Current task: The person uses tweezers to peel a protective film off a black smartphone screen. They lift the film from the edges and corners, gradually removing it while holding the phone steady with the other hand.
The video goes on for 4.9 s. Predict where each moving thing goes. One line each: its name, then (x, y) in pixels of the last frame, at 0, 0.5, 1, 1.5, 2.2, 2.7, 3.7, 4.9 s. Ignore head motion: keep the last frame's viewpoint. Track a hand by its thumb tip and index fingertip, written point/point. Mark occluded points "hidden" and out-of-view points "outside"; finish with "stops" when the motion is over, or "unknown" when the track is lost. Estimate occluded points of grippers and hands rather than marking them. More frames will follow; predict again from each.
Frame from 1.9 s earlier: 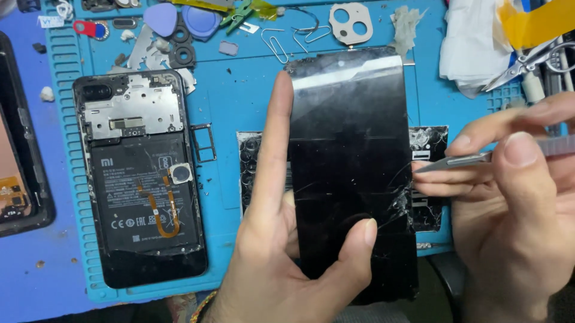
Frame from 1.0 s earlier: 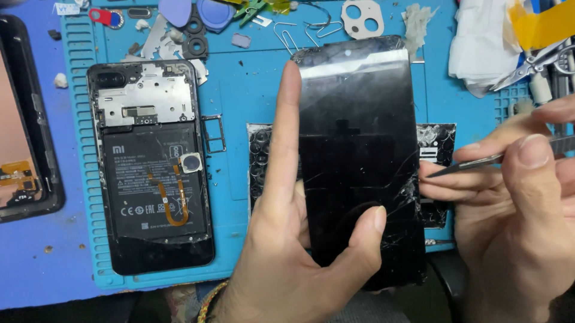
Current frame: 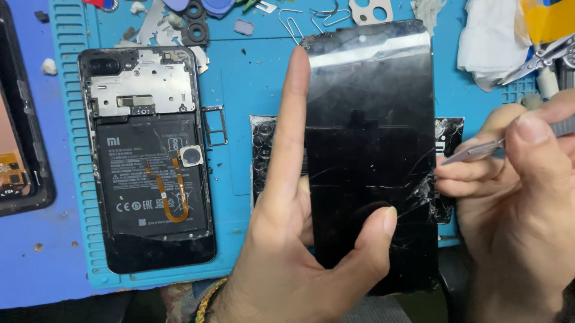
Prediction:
cracked black smartphone screen: (373, 159) (372, 157) (374, 158) (373, 160) (372, 156) (367, 157) (379, 169) (374, 166)
metal tweezers: (544, 134) (539, 133) (541, 135) (543, 136) (544, 138) (542, 134) (506, 154) (562, 236)
left hand: (388, 211)/(296, 57) (384, 211)/(295, 56) (381, 214)/(295, 55) (382, 214)/(295, 53) (384, 219)/(293, 62) (388, 209)/(290, 52) (399, 237)/(303, 61) (392, 214)/(304, 52)
right hand: (522, 117)/(530, 112) (516, 117)/(520, 111) (520, 120)/(527, 113) (521, 122)/(527, 115) (521, 120)/(525, 110) (553, 121)/(489, 137) (442, 163)/(445, 168) (523, 211)/(531, 224)

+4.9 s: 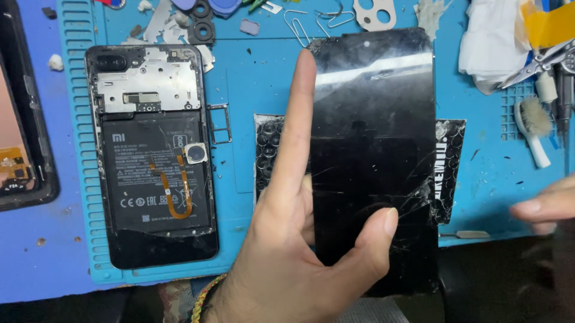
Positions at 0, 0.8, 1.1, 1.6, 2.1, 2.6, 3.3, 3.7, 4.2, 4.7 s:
cracked black smartphone screen: (375, 163) (388, 172) (407, 198) (364, 256) (366, 264) (364, 260) stops
metal tweezers: (557, 238) (531, 121) (513, 139) (446, 200) (574, 130) (538, 118) (507, 139) (514, 144) (522, 144) (524, 141)
left hand: (392, 210)/(308, 51) (415, 234)/(327, 61) (450, 254)/(355, 76) (379, 199)/(383, 180) (379, 195)/(403, 158) (374, 190)/(402, 156) (364, 188)/(390, 153) (368, 189)/(392, 152) (376, 189)/(402, 151) (376, 190)/(406, 149)
right hand: (519, 213)/(526, 226) (474, 123)/(458, 108) (455, 146)/(468, 168) (429, 216)/(396, 217) outside/(557, 126) (510, 129)/(533, 103) (499, 131)/(481, 136) (497, 136)/(502, 113) (496, 139)/(508, 121) (500, 132)/(512, 123)

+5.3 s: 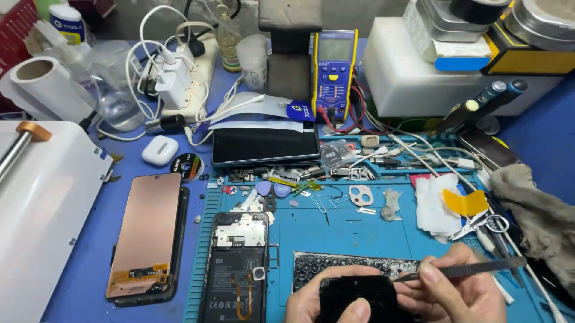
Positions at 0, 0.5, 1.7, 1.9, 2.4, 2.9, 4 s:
cracked black smartphone screen: (360, 312) (359, 314) outside outside outside (366, 322) (363, 314)
metal tweezers: (463, 271) (476, 273) (462, 279) (462, 279) (460, 280) (475, 280) (472, 274)
left hand: (368, 293)/(378, 274) (366, 287)/(375, 268) (356, 297)/(374, 275) (357, 296)/(374, 275) (360, 300)/(374, 275) (374, 293)/(381, 264) (370, 290)/(377, 267)
right hand: (422, 268)/(435, 271) (430, 263)/(436, 257) (441, 268)/(457, 265) (441, 268)/(453, 266) (437, 271)/(453, 266) (435, 255)/(450, 258) (428, 267)/(447, 270)

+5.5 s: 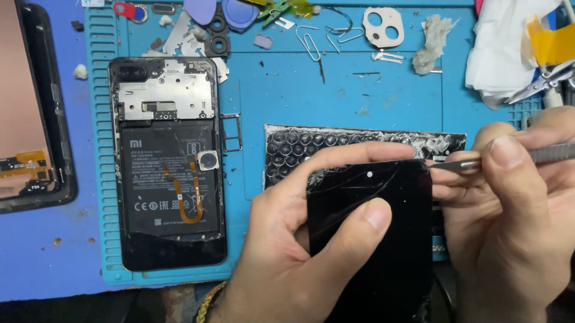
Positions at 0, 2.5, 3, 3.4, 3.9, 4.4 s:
cracked black smartphone screen: (371, 266) (377, 307) (382, 304) (374, 297) (375, 300) (372, 292)
metal tweezers: (535, 157) hidden hidden (565, 149) (564, 188) (507, 196)
left hand: (385, 204)/(411, 159) (403, 237)/(387, 217) (405, 238)/(394, 212) (396, 228)/(392, 194) (389, 231)/(406, 166) (391, 231)/(405, 167)

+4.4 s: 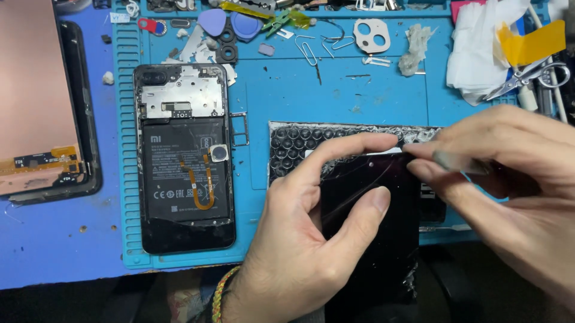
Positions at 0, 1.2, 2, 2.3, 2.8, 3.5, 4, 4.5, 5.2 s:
cracked black smartphone screen: (369, 253) (372, 252) (371, 248) (371, 246) (378, 237) (377, 199) (377, 202) (376, 204) (374, 242)
metal tweezers: (481, 168) (521, 169) (533, 184) (554, 181) (475, 153) (461, 164) (470, 171) (430, 154) (520, 97)
left hand: (383, 193)/(393, 142) (385, 192)/(392, 130) (381, 188)/(387, 127) (382, 187)/(388, 126) (394, 178)/(397, 111) (397, 180)/(397, 123) (395, 178)/(390, 120) (399, 185)/(398, 125) (386, 182)/(402, 150)
right hand: (413, 162)/(409, 147) (500, 176)/(490, 180) (515, 194)/(500, 185) (535, 199)/(520, 187) (443, 152)/(438, 152) (442, 170)/(427, 152) (446, 166)/(426, 156) (412, 162)/(419, 158) (507, 97)/(516, 62)

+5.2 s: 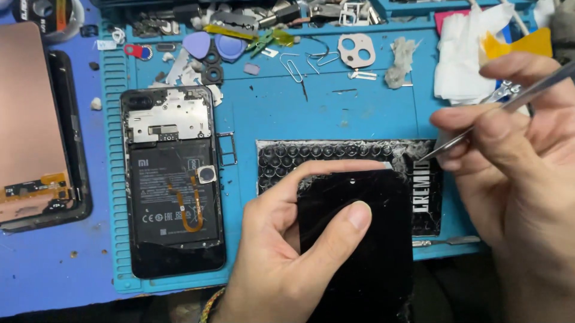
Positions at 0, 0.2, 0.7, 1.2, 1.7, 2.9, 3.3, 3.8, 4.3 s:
cracked black smartphone screen: (356, 267) (354, 255) (362, 260) stops
metal tweezers: (503, 109) (492, 115) (486, 140) (486, 132) (487, 132) (490, 134) (490, 132) (491, 131) (486, 131)
left hand: (365, 206)/(383, 170) (363, 201)/(384, 168) (366, 194)/(382, 167) stops
right hand: (488, 111)/(497, 74) (500, 101)/(483, 101) (478, 119)/(465, 112) (471, 120)/(468, 107) (471, 119)/(466, 106) (474, 116)/(467, 115) (476, 116)/(465, 116) (475, 116)/(464, 116) (465, 120)/(462, 107)

